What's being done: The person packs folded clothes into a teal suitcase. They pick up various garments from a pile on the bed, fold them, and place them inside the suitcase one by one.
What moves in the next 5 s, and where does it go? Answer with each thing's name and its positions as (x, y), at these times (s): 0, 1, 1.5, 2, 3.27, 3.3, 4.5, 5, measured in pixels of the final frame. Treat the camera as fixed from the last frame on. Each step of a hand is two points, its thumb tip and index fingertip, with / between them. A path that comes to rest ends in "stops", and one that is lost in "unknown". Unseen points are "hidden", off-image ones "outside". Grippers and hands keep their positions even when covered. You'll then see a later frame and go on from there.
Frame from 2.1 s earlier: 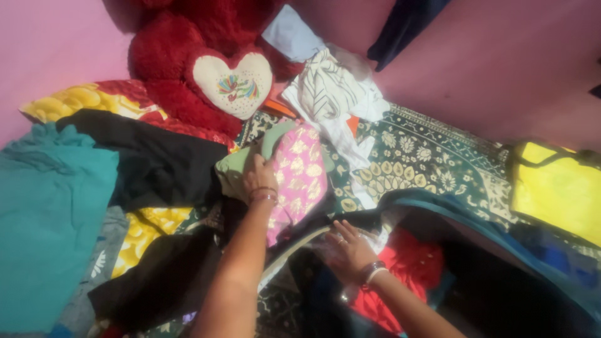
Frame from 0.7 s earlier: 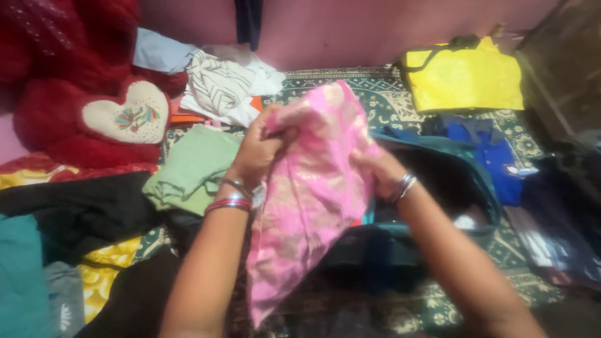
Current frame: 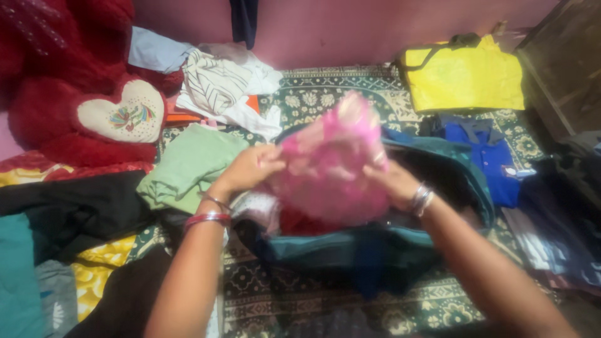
pink garment with gold pattern: (331, 169) (330, 200) (325, 213) (326, 204) (354, 221) (354, 221) (354, 221) hidden
light green folded garment: (191, 169) (191, 169) (191, 169) (191, 169) (219, 174) (219, 174) (282, 150) (338, 198)
left hand: (283, 161)/(281, 158) (316, 227)/(310, 192) (316, 229)/(310, 207) (311, 226)/(312, 218) (168, 172)/(170, 173) (171, 175)/(174, 174) (241, 188)/(241, 169) (316, 232)/(309, 218)
right hand: (369, 170)/(358, 166) (317, 233)/(310, 197) (315, 214)/(309, 186) (303, 203)/(297, 186) (212, 191)/(212, 171) (212, 191)/(211, 171) (280, 143)/(275, 123) (340, 204)/(337, 190)

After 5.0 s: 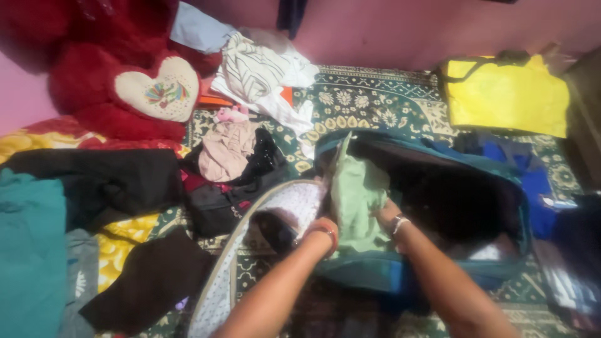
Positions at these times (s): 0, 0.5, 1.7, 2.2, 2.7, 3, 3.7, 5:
light green folded garment: (358, 202) (356, 201) (359, 206) (354, 208) (350, 201) (345, 203) (344, 195) (322, 188)
left hand: (341, 236)/(334, 220) (326, 208)/(322, 195) (316, 145)/(312, 129) (315, 143)/(315, 129) (324, 193)/(319, 174) (344, 251)/(339, 223) (337, 229)/(334, 212) (216, 162)/(200, 181)
right hand: (367, 210)/(365, 196) (335, 222)/(333, 193) (321, 172)/(331, 163) (314, 170)/(317, 173) (348, 221)/(345, 198) (356, 257)/(351, 241) (352, 233)/(341, 214) (258, 206)/(258, 185)

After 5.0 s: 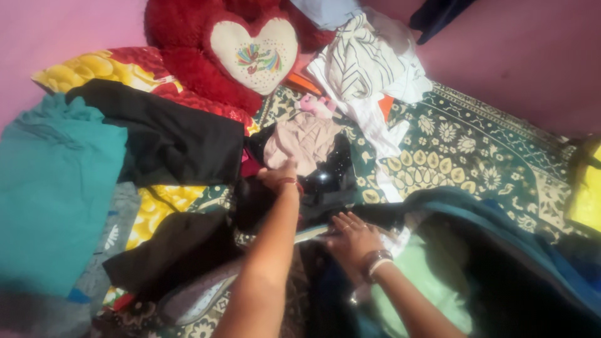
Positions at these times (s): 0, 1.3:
left hand: (292, 159)/(266, 170) (314, 151)/(281, 138)
right hand: (330, 245)/(336, 217) (334, 237)/(346, 205)

